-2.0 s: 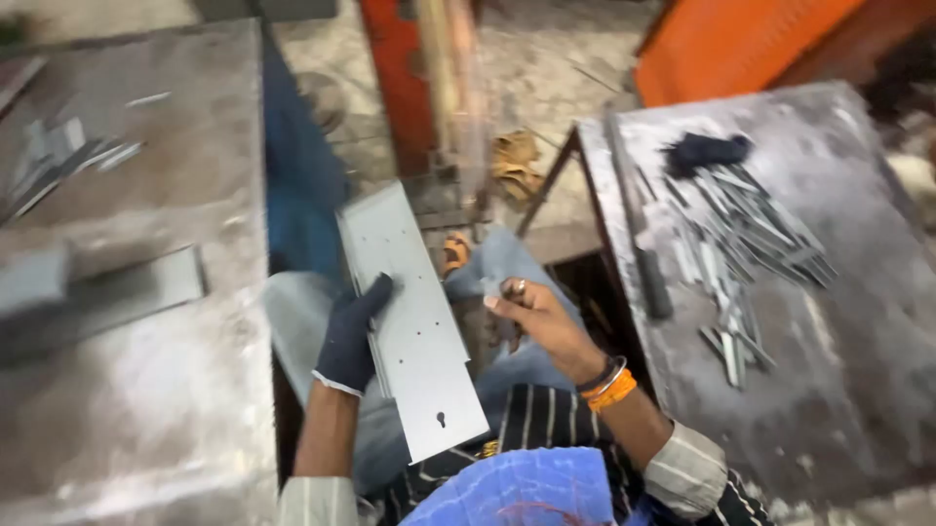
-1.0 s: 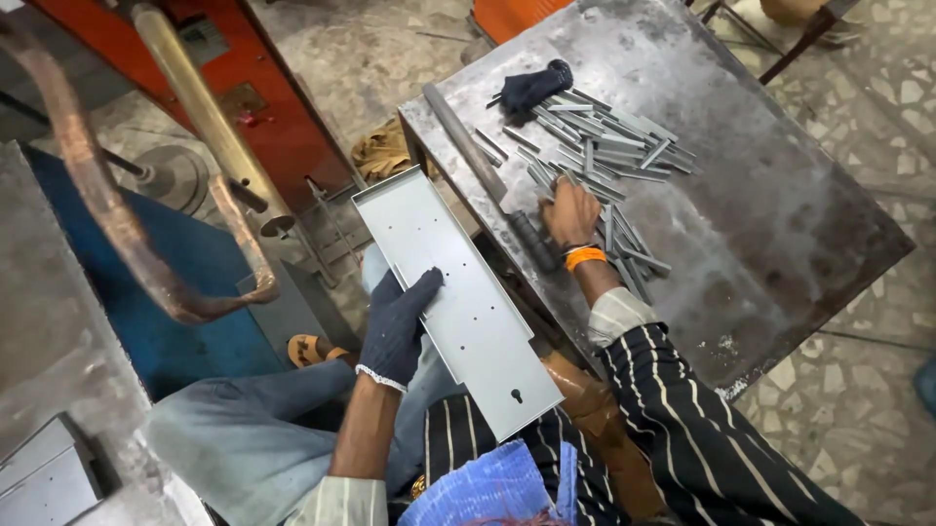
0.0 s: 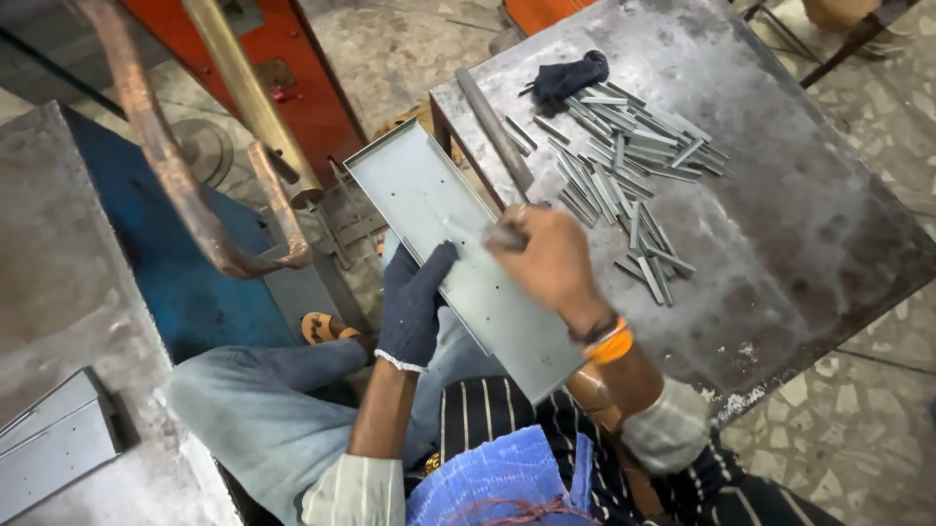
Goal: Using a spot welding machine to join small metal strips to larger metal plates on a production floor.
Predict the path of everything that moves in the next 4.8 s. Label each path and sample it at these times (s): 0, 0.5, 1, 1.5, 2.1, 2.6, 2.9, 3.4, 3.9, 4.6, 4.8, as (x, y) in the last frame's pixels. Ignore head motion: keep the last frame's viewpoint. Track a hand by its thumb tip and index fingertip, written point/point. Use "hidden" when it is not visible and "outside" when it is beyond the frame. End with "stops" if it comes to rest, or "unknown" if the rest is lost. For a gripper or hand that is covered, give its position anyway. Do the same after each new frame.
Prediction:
gray metal plate with keyhole: (461, 260) (432, 266) (427, 264) (445, 267) (261, 342) (249, 362) (258, 373) (242, 372) (251, 356) (219, 316) (218, 307)
small flat metal gauge piece: (505, 235) (475, 266) (473, 291) (521, 256) (367, 293) (350, 308) (351, 314) (344, 311) (361, 323) (334, 293) (339, 288)
narrow metal strip: (468, 228) (454, 250) (450, 266) (502, 232) (335, 266) (320, 281) (322, 288) (308, 277) (317, 280) (296, 252) (302, 247)
left hand: (445, 248)/(446, 228) (448, 274)/(441, 251) (445, 274)/(437, 252) (446, 270)/(438, 244) (287, 326)/(271, 296) (277, 344)/(268, 318) (282, 349)/(269, 333) (271, 346)/(252, 308) (261, 325)/(252, 292) (219, 286)/(220, 266) (215, 283)/(218, 258)
right hand: (483, 237)/(496, 232) (467, 251)/(469, 241) (463, 287)/(465, 263) (507, 252)/(506, 210) (344, 294)/(328, 243) (327, 310)/(327, 266) (329, 317)/(329, 272) (327, 316)/(332, 269) (341, 327)/(333, 263) (320, 294)/(330, 273) (324, 290)/(343, 277)

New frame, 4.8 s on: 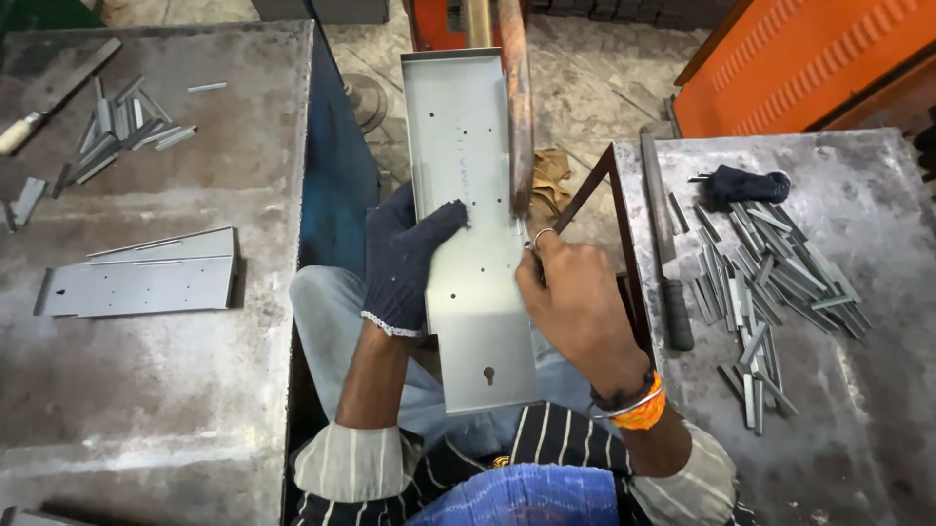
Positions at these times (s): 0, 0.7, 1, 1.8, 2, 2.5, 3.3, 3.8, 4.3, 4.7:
gray metal plate with keyhole: (471, 231) (461, 277) (373, 315) outside outside outside outside outside hidden hidden
gray metal plate with keyhole: (136, 286) (136, 286) (136, 286) (136, 286) (136, 286) (135, 281) (211, 339) (231, 373) (202, 347) (390, 288)
small flat metal gauge piece: (534, 263) hidden hidden (317, 464) (323, 433) (323, 401) (326, 382) (347, 346) (576, 289) hidden
narrow metal strip: (522, 216) (510, 242) (420, 263) hidden hidden hidden hidden hidden hidden hidden
left hand: (459, 212)/(461, 195) (446, 253)/(450, 236) (365, 295)/(364, 274) outside outside (273, 304)/(234, 290) (277, 376)/(232, 347) (283, 371)/(223, 345) (206, 317)/(203, 345) (372, 272)/(376, 258)
right hand: (524, 258)/(538, 256) (513, 303)/(520, 254) (412, 307)/(435, 274) (321, 463)/(333, 462) (328, 434)/(330, 433) (323, 398)/(328, 400) (330, 381)/(332, 383) (353, 344)/(347, 341) (578, 299)/(568, 290) (683, 306)/(694, 316)

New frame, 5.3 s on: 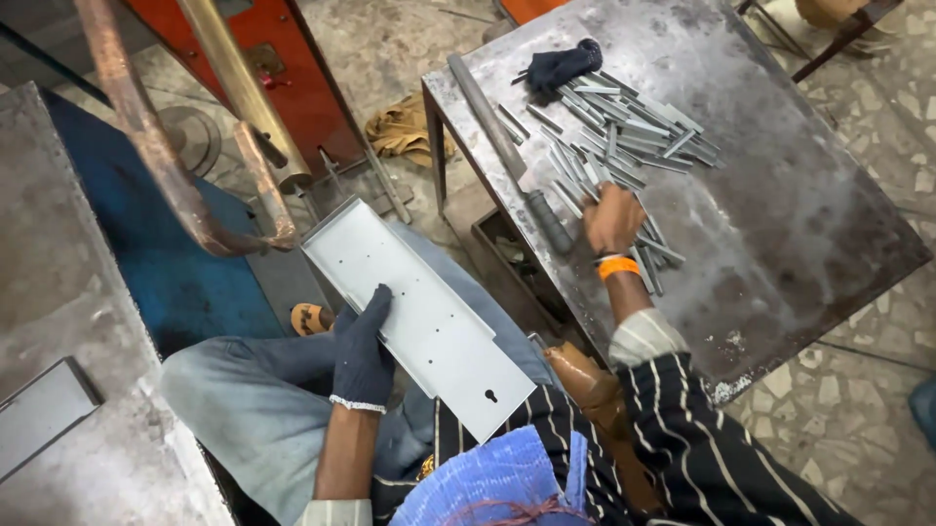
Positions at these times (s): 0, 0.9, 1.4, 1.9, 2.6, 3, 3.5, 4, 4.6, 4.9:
gray metal plate with keyhole: (417, 319) (326, 345) (296, 359) (232, 385) (245, 369) (236, 374) (244, 353) (206, 294) (240, 323) (174, 381)
small flat metal gauge piece: hidden (394, 308) (359, 351) (359, 314) (358, 283) (346, 290) (355, 280) (339, 281) (320, 284) (310, 285)
narrow metal strip: hidden (359, 315) (333, 340) (329, 294) (330, 260) (319, 267) (325, 251) (301, 227) (325, 257) (260, 276)
left hand: (381, 294)/(384, 281) (352, 325)/(350, 306) (339, 344)/(343, 330) (315, 347)/(304, 328) (270, 311)/(261, 282) (277, 315)/(267, 290) (271, 301)/(264, 270) (234, 255)/(206, 219) (261, 284)/(229, 240) (202, 336)/(180, 291)
right hand: (586, 199)/(597, 190) (372, 324)/(392, 300) (352, 350)/(342, 336) (338, 314)/(330, 277) (331, 282)/(362, 281) (317, 288)/(340, 274) (319, 276)/(348, 254) (321, 265)/(345, 262) (349, 298)/(371, 300) (288, 343)/(299, 300)

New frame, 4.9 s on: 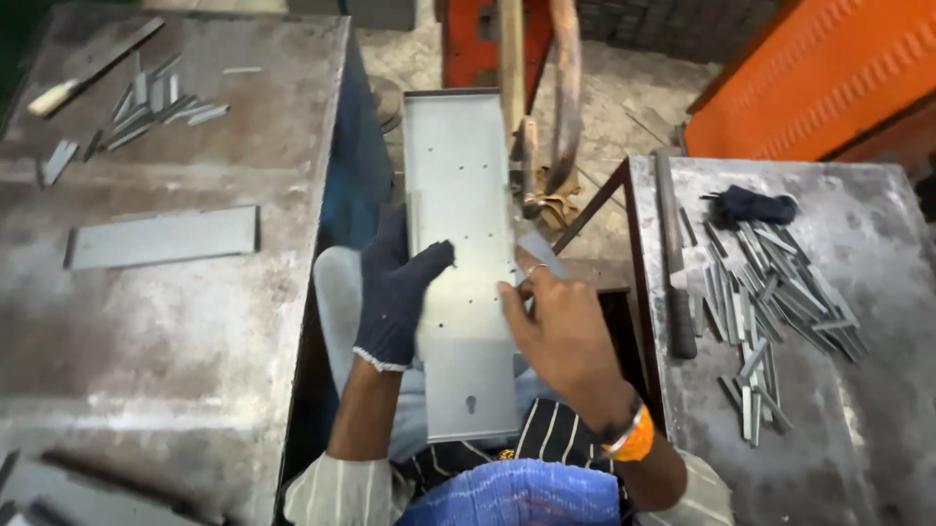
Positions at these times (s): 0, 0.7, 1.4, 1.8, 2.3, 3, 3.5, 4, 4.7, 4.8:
gray metal plate with keyhole: (462, 266) (166, 512) outside outside outside outside hidden hidden hidden hidden
gray metal plate with keyhole: hidden outside outside (19, 242) (121, 307) (246, 323) (595, 258) outside (916, 303) (779, 304)
small flat metal gauge piece: (540, 254) (327, 441) (341, 379) (344, 356) (347, 354) (377, 324) (526, 296) (589, 295) (675, 293) (687, 293)
narrow metal strip: hidden hidden hidden hidden hidden hidden hidden hidden (732, 296) (666, 274)
left hand: (447, 246)/(444, 205) (152, 510)/(130, 513) (239, 300)/(220, 270) (268, 305)/(217, 290) (273, 367)/(236, 301) (309, 335)/(244, 329) (318, 277)/(383, 258) (494, 283)/(498, 275) (507, 295)/(506, 286) (514, 300)/(513, 291)
right hand: (501, 288)/(517, 261) (343, 436)/(343, 441) (341, 395)/(327, 374) (341, 375)/(344, 360) (346, 370)/(342, 352) (377, 349)/(368, 327) (524, 310)/(521, 306) (726, 328)/(744, 332) (707, 298)/(729, 308) (661, 287)/(679, 302)

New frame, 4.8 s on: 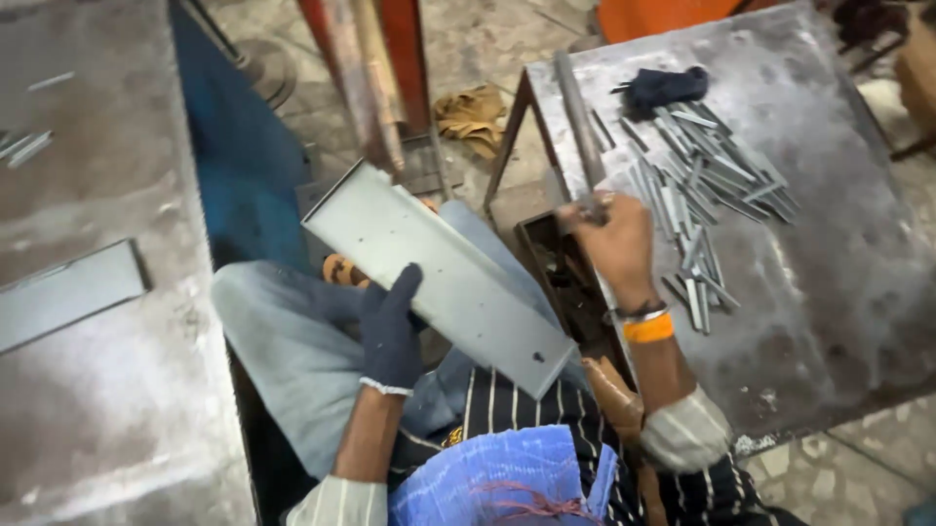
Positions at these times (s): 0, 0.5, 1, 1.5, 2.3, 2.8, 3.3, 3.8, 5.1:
gray metal plate with keyhole: (439, 278) (415, 288) (396, 285) (380, 278) (398, 275) (397, 270) (360, 208) (366, 216) (261, 450)
small flat metal gauge piece: (588, 210) (443, 276) (440, 280) (455, 260) (459, 233) (456, 231) (444, 217) (442, 225) hidden
narrow metal strip: (563, 197) (425, 268) (418, 267) (428, 230) (436, 206) (432, 199) (417, 179) (418, 182) (279, 412)
left hand: (411, 272)/(412, 260) (408, 286)/(411, 274) (400, 288)/(402, 277) (398, 283)/(376, 256) (381, 249)/(371, 220) (380, 242)/(370, 207) (349, 202)/(331, 160) (348, 211)/(327, 158) (231, 457)/(198, 453)
right hand: (559, 213)/(584, 221) (424, 287)/(437, 270) (434, 281)/(432, 255) (431, 254)/(428, 211) (432, 230)/(441, 191) (433, 226)/(444, 193) (426, 210)/(434, 188) (423, 220)/(438, 209) (272, 447)/(295, 432)

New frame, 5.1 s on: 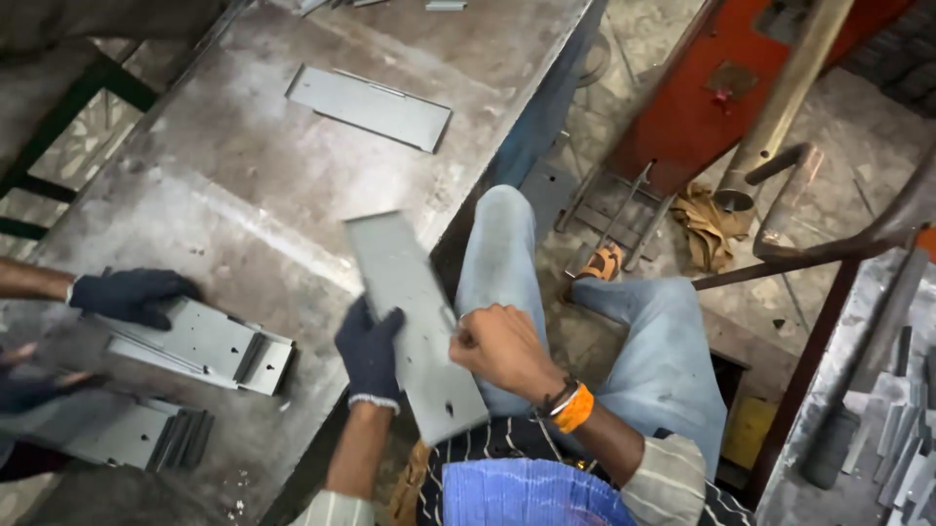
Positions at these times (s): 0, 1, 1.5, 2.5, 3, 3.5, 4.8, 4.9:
gray metal plate with keyhole: (369, 108) (369, 108) (369, 108) (388, 167) (422, 242) (437, 222) stops
gray metal plate with keyhole: (414, 327) (268, 286) (268, 286) (268, 286) (268, 286) (268, 286) hidden hidden
gray metal plate with keyhole: hidden (282, 43) (344, 115) (385, 144) (416, 199) (594, 279) (786, 430) (788, 431)
small flat metal gauge piece: hidden (471, 311) (470, 312) (470, 235) (502, 239) (625, 284) hidden hidden
left hand: (398, 314)/(378, 290) (434, 180)/(417, 151) (438, 184)/(410, 143) (445, 160)/(398, 116) (453, 206)/(401, 152) (575, 238)/(573, 220) (729, 360)/(726, 342) (732, 362)/(726, 344)
right hand: (455, 342)/(472, 345) (471, 329)/(476, 315) (467, 328)/(472, 316) (464, 248)/(467, 239) (498, 239)/(498, 243) (622, 284)/(614, 276) (825, 475)/(845, 494) (832, 476)/(852, 494)

